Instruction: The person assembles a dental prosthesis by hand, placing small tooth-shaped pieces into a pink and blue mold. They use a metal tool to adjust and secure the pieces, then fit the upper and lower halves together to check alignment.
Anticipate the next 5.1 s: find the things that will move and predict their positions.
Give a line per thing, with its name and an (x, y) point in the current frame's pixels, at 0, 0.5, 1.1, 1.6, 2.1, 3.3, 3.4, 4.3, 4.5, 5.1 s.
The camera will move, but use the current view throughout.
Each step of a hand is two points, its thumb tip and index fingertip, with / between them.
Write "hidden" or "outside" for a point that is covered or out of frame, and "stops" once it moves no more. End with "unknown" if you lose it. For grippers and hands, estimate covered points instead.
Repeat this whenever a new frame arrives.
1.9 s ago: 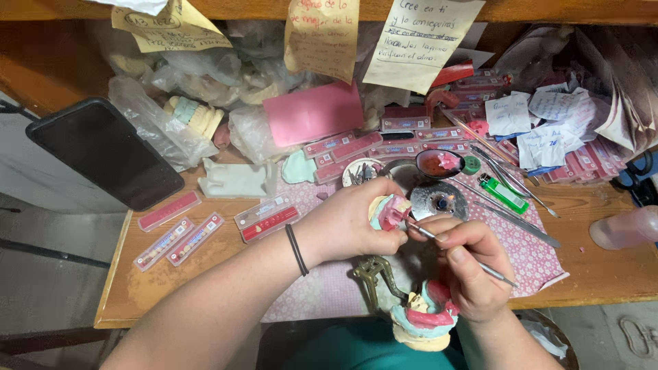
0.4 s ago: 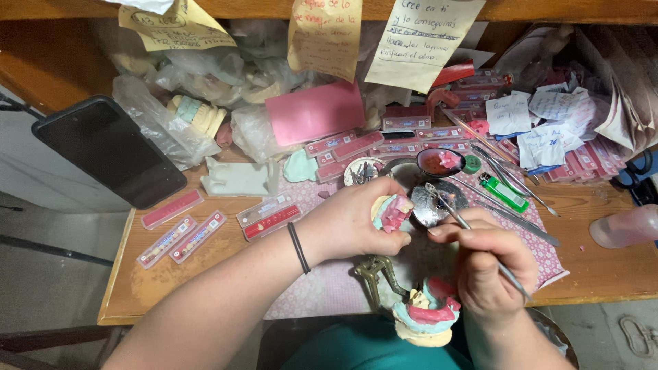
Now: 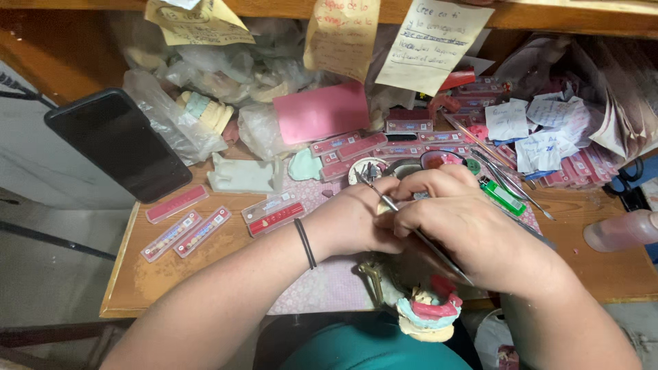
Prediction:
thin metal wax carving tool: (416, 231) (524, 154) (554, 176) (489, 227) (496, 229) stops
pinkish plastic torch bottle with nozzle: (621, 231) (621, 231) (621, 231) (621, 231) (621, 231) (448, 245) (449, 245) (502, 243) (614, 226) (626, 228)
right hand: (402, 239)/(399, 235) (494, 149)/(506, 142) (547, 172)/(547, 133) (500, 236)/(493, 227) (642, 237)/outside (423, 269)/(455, 222) (424, 270)/(458, 223) (479, 262)/(520, 217) (588, 234)/(629, 214) (579, 230)/(584, 235)

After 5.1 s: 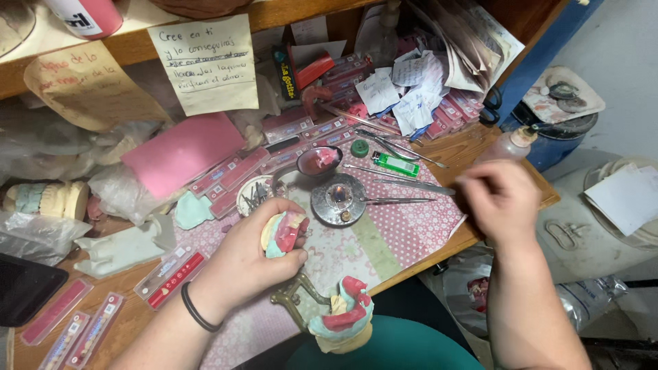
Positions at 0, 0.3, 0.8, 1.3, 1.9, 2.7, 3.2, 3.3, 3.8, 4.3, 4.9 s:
flat metal scalpel: (415, 184) (415, 184) (419, 178) (294, 243) (282, 248) (283, 243) (287, 241) (288, 240) (297, 240) (289, 250) (294, 252)
right hand: (462, 174)/(467, 177) (419, 190)/(414, 181) (436, 181)/(419, 160) (342, 249)/(330, 223) (341, 254)/(322, 236) (339, 253)/(321, 234) (333, 246)/(321, 233) (333, 247)/(320, 231) (335, 245)/(323, 230) (325, 241)/(314, 238) (329, 240)/(315, 240)

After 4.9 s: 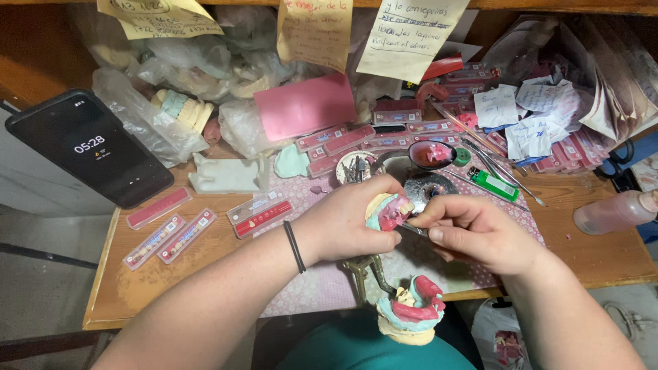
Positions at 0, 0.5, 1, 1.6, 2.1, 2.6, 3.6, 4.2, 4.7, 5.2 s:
hinged articulator with pink and blue dental molds: (395, 269) (395, 269) (399, 269) (393, 258) (389, 247) (389, 248) (382, 255) (372, 251) (379, 257) (378, 259)
flat metal scalpel: (415, 229) (445, 223) (554, 229) (576, 238) (573, 231) (585, 228) (551, 234) stops
left hand: (398, 240)/(404, 196) (394, 237)/(401, 200) (391, 238)/(404, 198) (385, 223)/(401, 187) (380, 224)/(396, 184) (379, 226)/(397, 189) (373, 235)/(399, 195) (369, 230)/(382, 182) (363, 239)/(388, 194) (367, 243)/(385, 192)
right hand: (430, 232)/(415, 227) (467, 240)/(445, 226) (555, 235)/(550, 228) (579, 240)/(576, 237) (563, 226)/(591, 261) (581, 236)/(575, 219) (445, 285)/(457, 248) (394, 324)/(402, 236) (409, 255)/(422, 224) (391, 271)/(376, 248)

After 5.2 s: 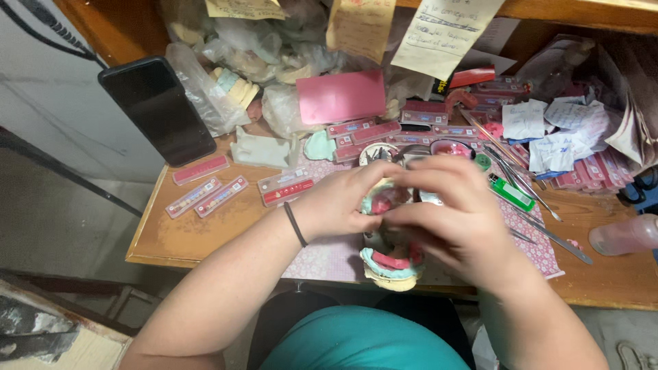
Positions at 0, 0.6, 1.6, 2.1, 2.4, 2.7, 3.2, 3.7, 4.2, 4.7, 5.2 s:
hinged articulator with pink and blue dental molds: (389, 236) (383, 235) (382, 229) (381, 226) (381, 225) (382, 227) (382, 225) (387, 235) (393, 238) (371, 233) (371, 229)
left hand: (380, 221)/(403, 177) (376, 211)/(396, 178) (382, 232)/(395, 183) (378, 225)/(389, 168) (377, 210)/(390, 170) (377, 209)/(394, 172) (376, 227)/(398, 169) (374, 212)/(402, 196) (377, 281)/(412, 196) (369, 272)/(381, 196) (368, 269)/(382, 196)
right hand: (399, 234)/(389, 215) (568, 231)/(587, 208) (394, 280)/(414, 209) (392, 281)/(413, 212) (392, 282)/(412, 214) (392, 282)/(411, 213) (393, 281)/(413, 211) (395, 279)/(417, 210) (406, 280)/(426, 212) (395, 264)/(405, 209) (393, 261)/(405, 210)

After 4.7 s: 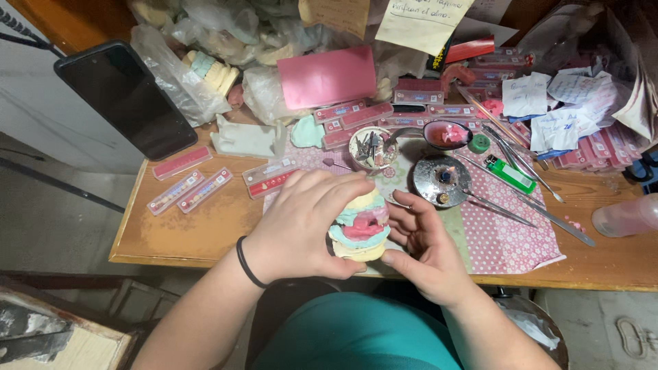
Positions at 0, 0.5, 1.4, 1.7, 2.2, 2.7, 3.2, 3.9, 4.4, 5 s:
hinged articulator with pink and blue dental molds: (360, 224) (359, 220) (345, 206) stops
clear denture tooth card with red wax strip: (270, 179) (270, 179) (270, 179) (270, 179) (245, 205) (251, 202) (256, 202) (252, 239) (443, 330) hidden
small artificial tooth: hidden hidden hidden hidden hidden hidden hidden (247, 219) (281, 275) (418, 270)
left hand: (358, 266)/(368, 185) (358, 262)/(369, 185) (280, 195)/(287, 173) (255, 193)/(255, 183) (240, 211)/(235, 221) (237, 212)/(235, 218) (234, 211)/(234, 221) (243, 224)/(247, 217) (280, 282)/(280, 270) (420, 255)/(418, 263)
right hand: (386, 256)/(396, 197) (385, 252)/(396, 198) (393, 244)/(413, 213) (262, 304)/(274, 269) (233, 291)/(259, 233) (237, 287)/(261, 234) (242, 283)/(264, 234) (247, 276)/(251, 220) (461, 334)/(434, 303) (595, 369)/(604, 364)

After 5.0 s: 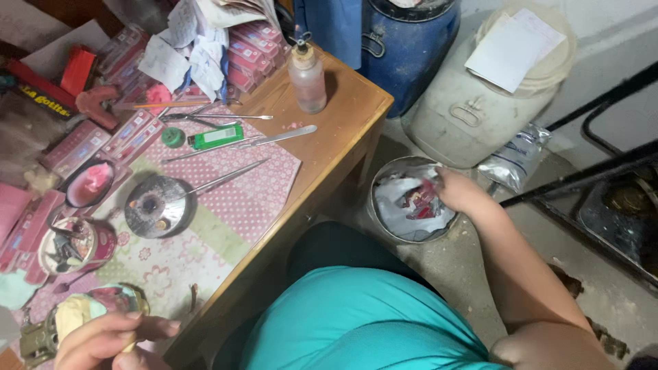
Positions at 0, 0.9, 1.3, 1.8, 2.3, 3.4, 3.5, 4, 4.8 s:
small artificial tooth: (131, 345) (114, 321) outside outside outside outside outside hidden hidden
left hand: (115, 336)/(125, 340) (90, 339)/(91, 331) outside outside outside outside outside outside outside
right hand: (428, 182)/(435, 168) (127, 311)/(127, 311) (54, 362)/(43, 366) outside outside outside outside outside outside

